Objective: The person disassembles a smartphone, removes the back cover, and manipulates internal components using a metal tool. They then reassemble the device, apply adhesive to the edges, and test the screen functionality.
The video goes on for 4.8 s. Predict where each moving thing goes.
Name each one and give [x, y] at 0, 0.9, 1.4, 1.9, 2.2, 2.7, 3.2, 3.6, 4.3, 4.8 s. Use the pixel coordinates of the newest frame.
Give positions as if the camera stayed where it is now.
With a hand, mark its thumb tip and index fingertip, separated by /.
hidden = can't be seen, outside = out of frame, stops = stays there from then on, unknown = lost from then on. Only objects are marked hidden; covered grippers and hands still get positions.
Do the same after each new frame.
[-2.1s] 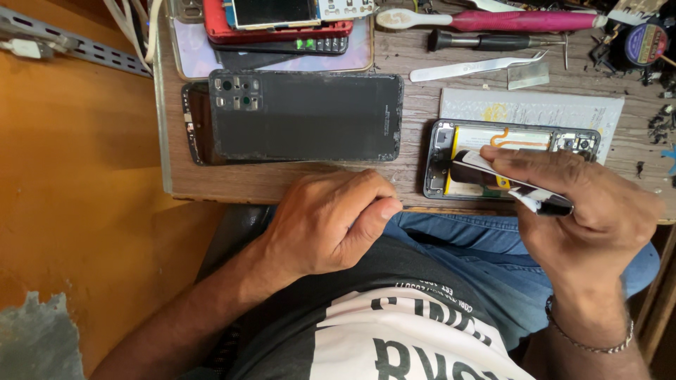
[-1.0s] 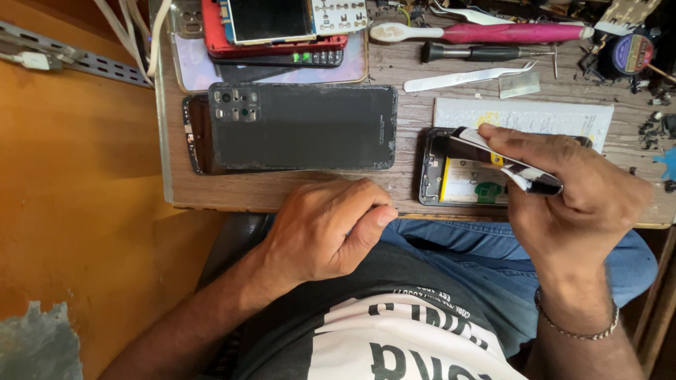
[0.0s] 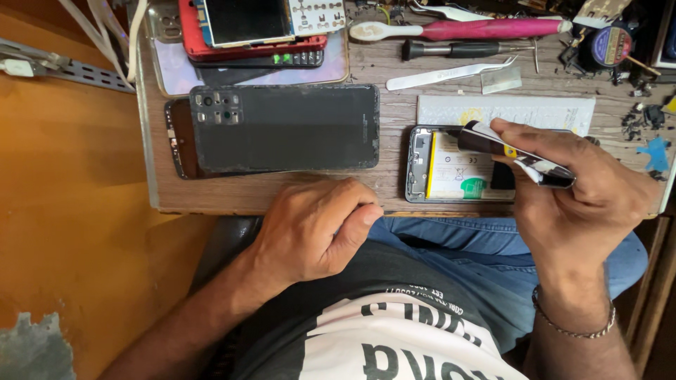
black glue tube: [515, 154] [541, 151] [568, 154] [587, 159] [604, 161] [632, 167] [656, 173] [664, 176] [668, 182] [666, 200]
left hand: [378, 208]/[365, 211] [374, 203]/[361, 206] [377, 200]/[365, 203] [375, 198]/[367, 199] [375, 197]/[366, 198] [372, 191]/[367, 195] [373, 188]/[365, 191] stops
right hand: [520, 154]/[516, 130] [533, 139]/[542, 133] [568, 154]/[574, 132] [592, 164]/[599, 135] [607, 167]/[617, 141] [627, 169]/[649, 148] [655, 177]/[675, 156] [663, 175]/outside [671, 188]/outside [664, 200]/outside

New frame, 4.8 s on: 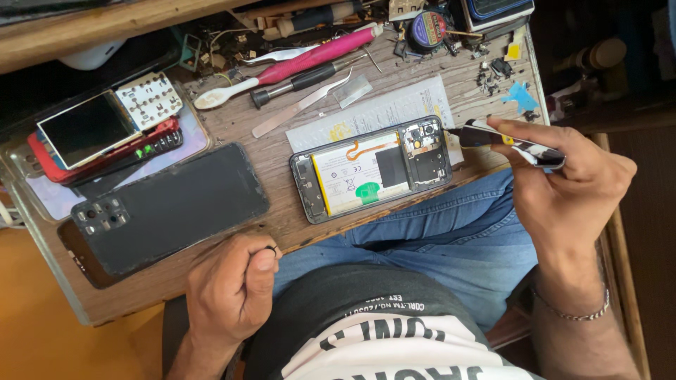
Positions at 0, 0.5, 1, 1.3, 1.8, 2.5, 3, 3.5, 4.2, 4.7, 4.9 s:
black glue tube: [511, 142] [511, 154] [506, 172] [507, 181] [507, 199] [485, 209] [469, 211] [450, 216] [417, 222] [395, 228] [388, 229]
small black glue cap: [270, 248] [271, 249] [269, 250] [269, 249] [270, 250] [270, 253] [269, 254] [268, 255] [264, 261] [260, 267] [260, 267]
smartphone body with exposed battery: [371, 170] [371, 170] [371, 170] [371, 170] [371, 170] [358, 173] [356, 174] [353, 176] [349, 180] [340, 183] [338, 185]
left hand: [270, 247]/[271, 252] [271, 249]/[274, 252] [273, 250]/[275, 252] [272, 248]/[275, 251] [271, 247]/[271, 250] [276, 251]/[270, 253] [274, 252]/[270, 255] [272, 256]/[267, 258] [269, 263]/[266, 263] [265, 269]/[264, 263] [267, 270]/[264, 262]
right hand: [513, 141]/[510, 123] [506, 149]/[510, 133] [499, 165]/[504, 150] [506, 175]/[506, 160] [503, 187]/[506, 174] [488, 206]/[480, 186] [475, 211]/[462, 188] [459, 220]/[442, 194] [425, 221]/[406, 202] [406, 229]/[381, 209] [403, 230]/[375, 210]

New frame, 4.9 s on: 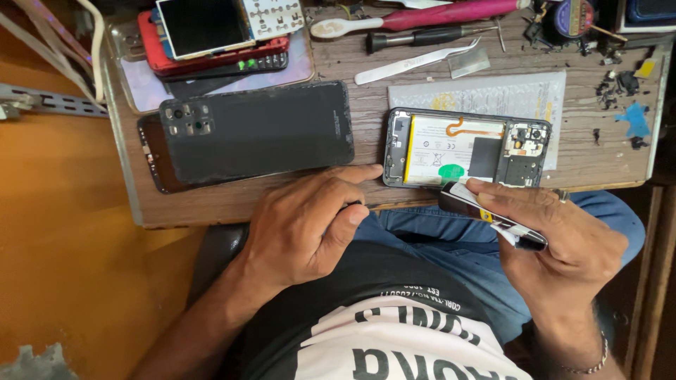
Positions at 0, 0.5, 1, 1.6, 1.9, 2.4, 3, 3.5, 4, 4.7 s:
black glue tube: [490, 216] [471, 216] [455, 209] outside [621, 237] [545, 222] [478, 217] [564, 229] [532, 229] [513, 229]
small black glue cap: [355, 204] [354, 204] [351, 210] [354, 194] [381, 206] [372, 199] [351, 197] [374, 201] [416, 231] [416, 231]
left hand: [368, 208]/[355, 201] [366, 207]/[353, 204] [363, 213]/[349, 211] [374, 208]/[366, 179] [394, 220]/[401, 183] [388, 210]/[393, 172] [370, 207]/[370, 171] [386, 217]/[393, 175] [423, 252]/[425, 221] [421, 246]/[426, 224]
right hand: [500, 224]/[490, 192] [486, 226]/[468, 191] [467, 209]/[454, 187] outside/[655, 212] [622, 261]/[612, 244] [507, 217]/[540, 198] [464, 211]/[478, 190] [524, 224]/[555, 208] [523, 242]/[516, 220] [510, 237]/[493, 219]

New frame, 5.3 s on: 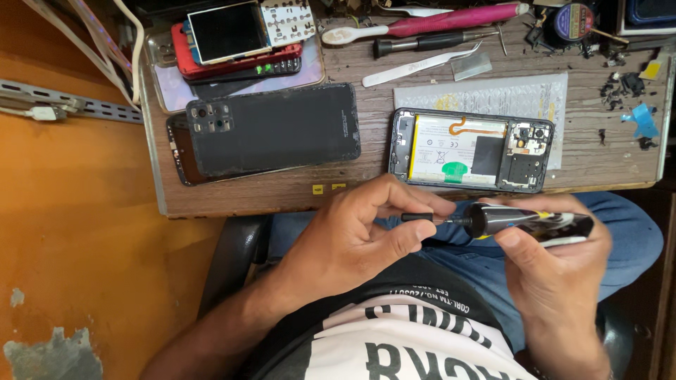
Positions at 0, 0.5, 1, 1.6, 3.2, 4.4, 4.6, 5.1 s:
black glue tube: [528, 223] [536, 241] [550, 245] [530, 225] hidden hidden hidden hidden
blue Vivo back cover with black inside: [274, 129] [274, 129] [274, 129] [274, 129] [274, 129] [380, 231] [518, 331] [564, 271]
left hand: [426, 231]/[429, 214] [462, 256]/[467, 223] [497, 262]/[486, 223] [501, 264]/[490, 242] unknown
right hand: [504, 232]/[516, 213] [499, 248]/[517, 227] [508, 244]/[541, 224] [505, 218]/[515, 194] [522, 249]/[512, 230] [560, 291]/[556, 262] [634, 368]/[567, 267] [539, 338]/[516, 260]

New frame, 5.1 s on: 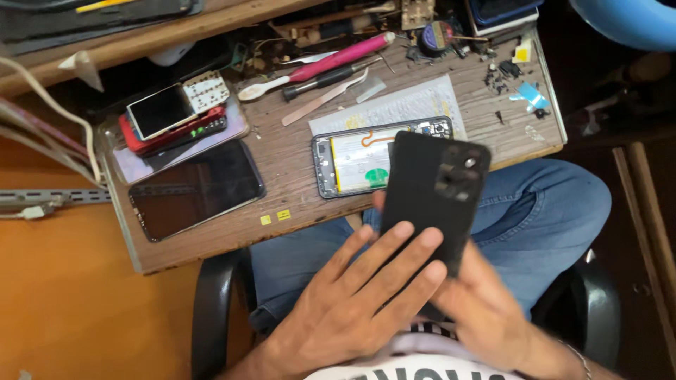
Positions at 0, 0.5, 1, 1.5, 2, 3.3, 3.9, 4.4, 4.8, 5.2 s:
smartphone body with exposed battery: [375, 158] [375, 158] [375, 158] [375, 158] [375, 158] [402, 151] [400, 152] [401, 150] [399, 152] [395, 154]
blue Vivo back cover with black inside: [431, 216] [382, 244] [418, 198] [392, 166] [390, 156] [395, 165] stops
left hand: [403, 312]/[423, 265] [316, 256]/[335, 241] [340, 234]/[287, 148] [367, 215]/[362, 131] [365, 199]/[366, 125] [370, 198]/[365, 132] stops
right hand: [435, 276]/[412, 222] [439, 269]/[451, 219] [467, 232]/[462, 179] [453, 197]/[445, 142] [449, 190]/[442, 141] [467, 200]/[493, 75] [457, 200]/[481, 85] [456, 195]/[475, 90] [455, 193]/[452, 128] [456, 196]/[448, 133]

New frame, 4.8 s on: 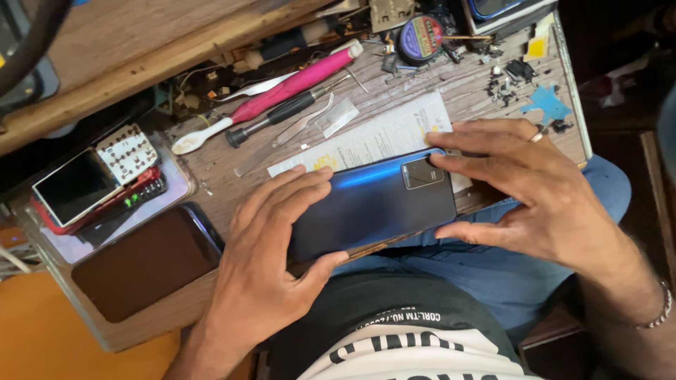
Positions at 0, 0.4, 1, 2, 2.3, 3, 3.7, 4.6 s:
smartphone body with exposed battery: [371, 205] [364, 207] [365, 207] [437, 253] [454, 286] [454, 360] [425, 374] [400, 324]
blue Vivo back cover with black inside: [371, 205] [367, 206] [368, 206] [422, 237] [437, 261] [448, 331] [426, 348] [402, 300]
left hand: [340, 259]/[323, 187] [340, 262]/[321, 188] [343, 264]/[322, 182] [385, 305]/[375, 198] [411, 347]/[379, 260] [406, 373]/[413, 333] [400, 370]/[401, 325] [364, 314]/[371, 289]
right hand: [446, 243]/[439, 165] [448, 246]/[435, 170] [449, 245]/[437, 167] [433, 269]/[408, 264] [436, 283]/[430, 285] [467, 333]/[449, 296] [457, 334]/[434, 295] [431, 341]/[428, 289]

